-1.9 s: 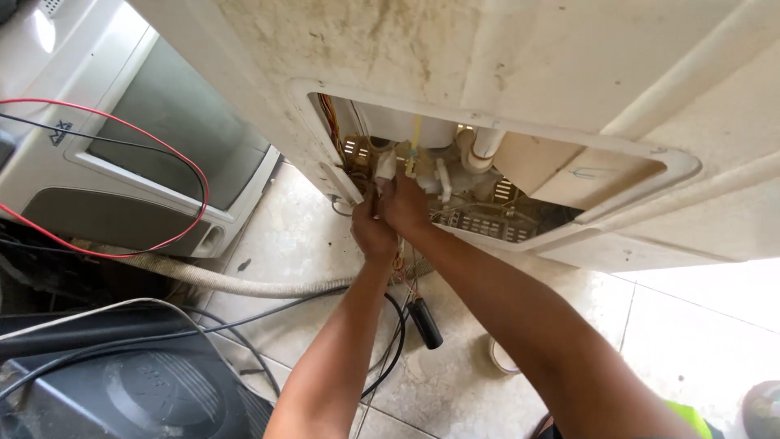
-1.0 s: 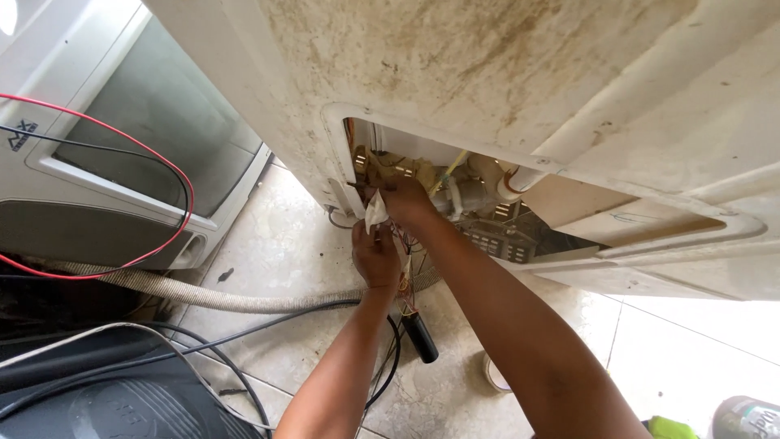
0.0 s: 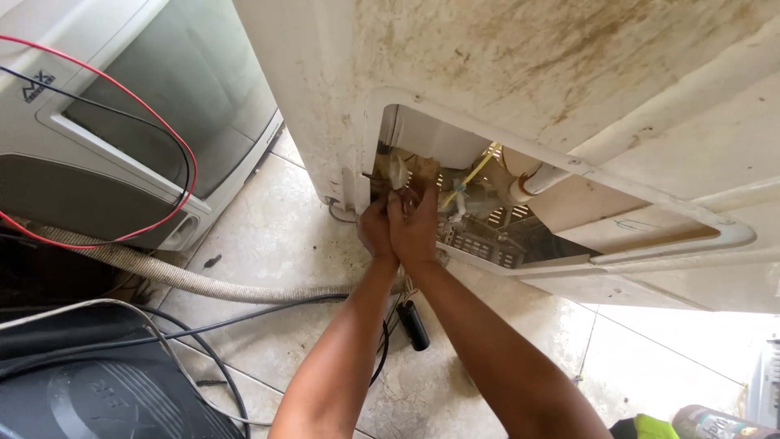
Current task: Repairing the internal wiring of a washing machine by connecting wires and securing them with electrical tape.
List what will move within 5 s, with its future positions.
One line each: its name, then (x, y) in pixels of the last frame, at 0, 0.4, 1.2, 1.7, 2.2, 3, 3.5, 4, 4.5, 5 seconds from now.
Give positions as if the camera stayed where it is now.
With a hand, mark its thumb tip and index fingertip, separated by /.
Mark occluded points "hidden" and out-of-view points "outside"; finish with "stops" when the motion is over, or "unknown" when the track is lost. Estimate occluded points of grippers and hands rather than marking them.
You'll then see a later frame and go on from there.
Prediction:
bundle of colored wires with white wrapping: (400, 189) (392, 187) (388, 182) (386, 181) (389, 203) (390, 210) (390, 210) (392, 218) (389, 212) (386, 172)
left hand: (396, 200)/(394, 201) (389, 207)/(388, 214) (388, 205)/(391, 206) (374, 201)/(384, 197) (375, 190)/(388, 184) (374, 197)/(381, 194) (373, 198)/(379, 195) (374, 195)/(377, 192) (379, 190)/(380, 193) (390, 205)/(400, 193)
right hand: (392, 194)/(413, 175) (381, 200)/(385, 195) (376, 196)/(380, 193) (380, 190)/(382, 188) (397, 202)/(385, 184) (385, 202)/(371, 181) (379, 205)/(363, 176) (368, 178)/(370, 166) (373, 175)/(378, 171) (387, 181)/(387, 182)

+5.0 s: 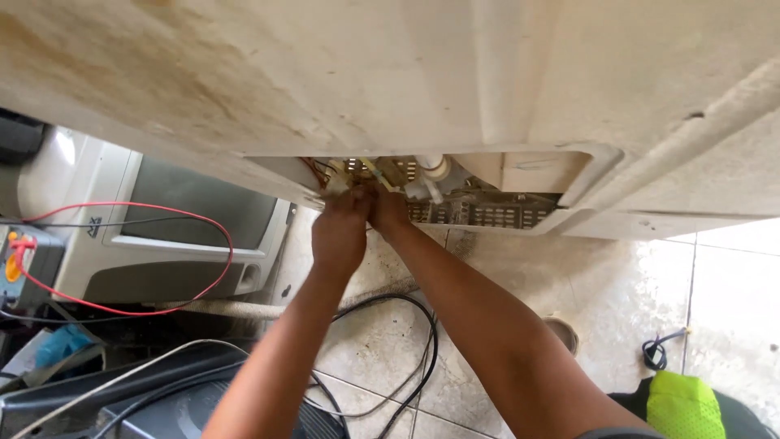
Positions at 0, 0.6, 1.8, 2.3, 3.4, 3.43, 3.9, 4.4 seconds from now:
bundle of colored wires with white wrapping: (351, 185) hidden (368, 201) (367, 198) stops
left hand: (359, 215)/(366, 200) (363, 199)/(358, 199) (350, 190)/(348, 191) (348, 196)/(348, 196) (348, 196)/(347, 191) (348, 196)/(347, 191) (349, 189)/(348, 186) (350, 183)/(351, 189)
right hand: (356, 192)/(368, 190) (357, 201)/(368, 213) (368, 202)/(362, 203) (365, 204)/(364, 204) (353, 208)/(360, 211) (354, 208)/(360, 210) (355, 201)/(356, 196) (368, 197)/(368, 201)

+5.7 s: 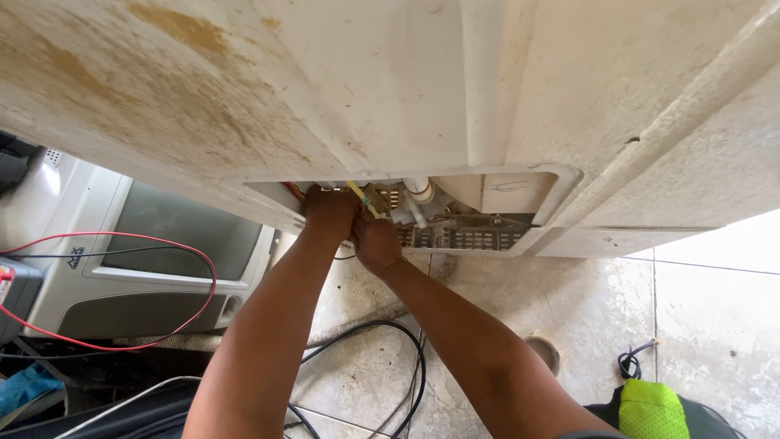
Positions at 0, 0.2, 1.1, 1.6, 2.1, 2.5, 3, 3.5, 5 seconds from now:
black cylindrical capacitor: hidden hidden hidden (440, 327) (429, 324) (453, 277) (429, 296) (443, 285) (455, 238)
bundle of colored wires with white wrapping: (360, 215) (359, 213) (361, 212) (391, 250) (388, 259) (378, 256) (375, 246) (397, 229) (387, 234)
left hand: (338, 217)/(343, 213) (339, 218)/(345, 215) (345, 218)/(353, 197) (350, 223)/(348, 220) (398, 265)/(400, 272) (381, 253)/(389, 253) (372, 237)/(387, 234) (384, 253)/(386, 251) (399, 227)/(408, 232)
right hand: (351, 231)/(355, 227) (347, 232)/(352, 227) (349, 230)/(355, 228) (416, 311)/(432, 287) (433, 342)/(431, 322) (457, 299)/(464, 279) (430, 318)/(427, 294) (450, 299)/(434, 276) (460, 249)/(451, 223)

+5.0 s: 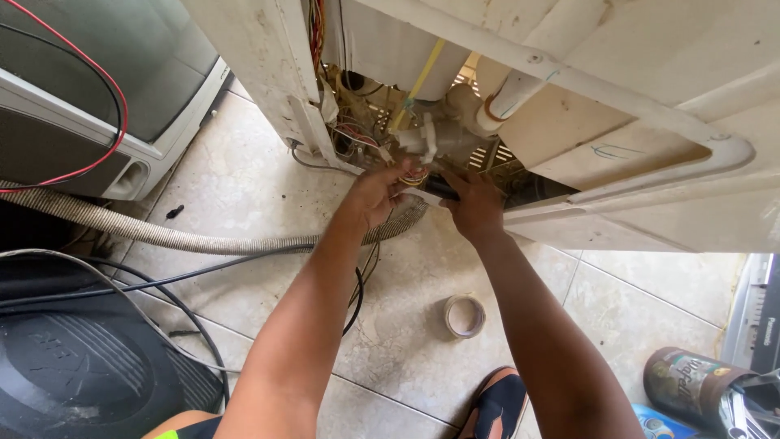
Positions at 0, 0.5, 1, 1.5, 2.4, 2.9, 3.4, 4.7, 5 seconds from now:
black cylindrical capacitor: (441, 188) (448, 185) (449, 184) (447, 187) (457, 193) stops
bundle of colored wires with white wrapping: (388, 159) (383, 146) (384, 145) (379, 149) (388, 146) (385, 155) (374, 146) stops
left hand: (408, 155)/(409, 164) (404, 159)/(395, 162) (398, 163)/(386, 159) (411, 178)/(397, 172) (394, 175)/(388, 162) (403, 175)/(392, 176) (382, 165)/(365, 168) (361, 169)/(360, 160) (350, 181)/(340, 178)
right hand: (441, 201)/(443, 171) (446, 196)/(452, 170) (448, 192)/(455, 170) (459, 195)/(456, 172) (436, 380)/(426, 325) (423, 400)/(406, 347) (422, 387)/(408, 338) (405, 362)/(394, 323) (405, 361)/(393, 323)

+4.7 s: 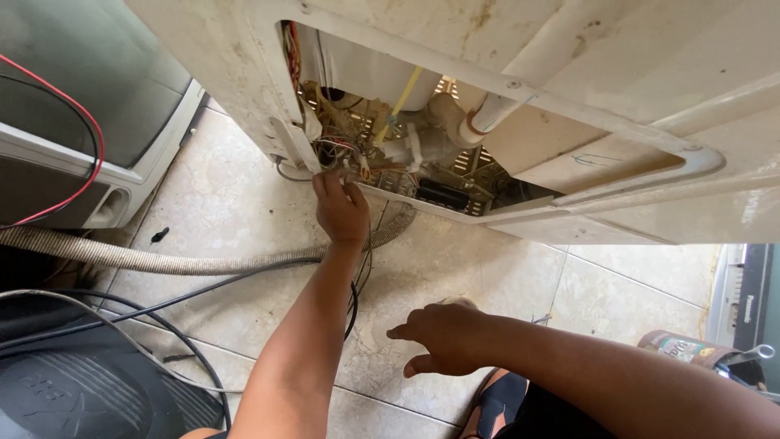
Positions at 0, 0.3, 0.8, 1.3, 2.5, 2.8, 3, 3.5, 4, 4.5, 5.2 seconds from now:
bundle of colored wires with white wrapping: (357, 159) (358, 161) (363, 158) (364, 158) (362, 167) (362, 167) (362, 167) (362, 167) (362, 167) (366, 163) (374, 173)
left hand: (345, 181)/(344, 172) (335, 193)/(325, 190) (269, 194)/(250, 190) (301, 278)/(289, 264) (317, 285)/(303, 265) (332, 279)/(317, 255) (331, 280)/(313, 257) (334, 278)/(314, 256) (336, 285)/(323, 262) (351, 289)/(343, 262) (365, 166)/(367, 151)
right hand: (402, 372)/(388, 333) (401, 372)/(388, 333) (347, 161)/(342, 161) (335, 111)/(320, 116) (315, 211)/(318, 187) (306, 234)/(308, 205) (315, 205)/(320, 180) (302, 201)/(323, 164) (304, 191)/(322, 158) (381, 184)/(385, 173) (363, 186)/(376, 173)

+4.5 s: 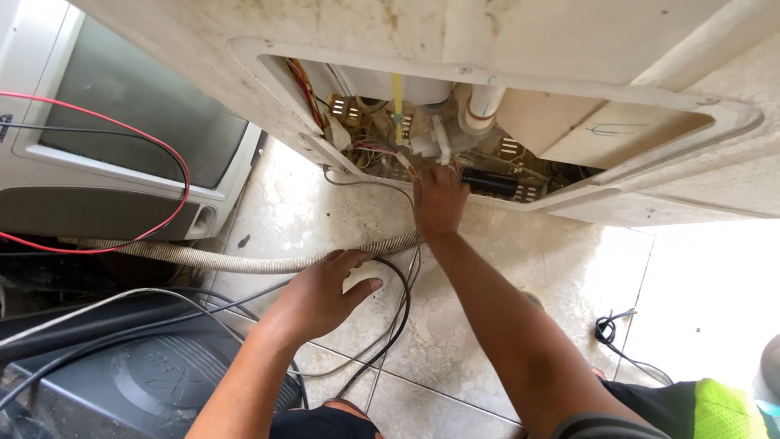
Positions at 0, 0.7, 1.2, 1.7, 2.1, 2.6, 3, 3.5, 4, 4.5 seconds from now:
bundle of colored wires with white wrapping: (401, 160) (410, 168) (422, 164) (419, 160) (424, 152) stops
left hand: (373, 282)/(370, 257) (399, 163)/(399, 149) (418, 141)/(411, 142) (408, 139)/(406, 132) (403, 145)/(408, 140) (401, 130)/(399, 134) (403, 124)/(399, 120) (410, 159)/(412, 147) (405, 139)/(404, 136) (417, 141)/(412, 135)
right hand: (417, 179)/(419, 168) (401, 183)/(413, 168) (394, 168)/(417, 165) (406, 166)/(420, 164) (427, 156)/(445, 144) (421, 148)/(443, 145) (422, 148)/(444, 154) (434, 149)/(446, 158) (434, 147)/(450, 158) (424, 155)/(435, 147)

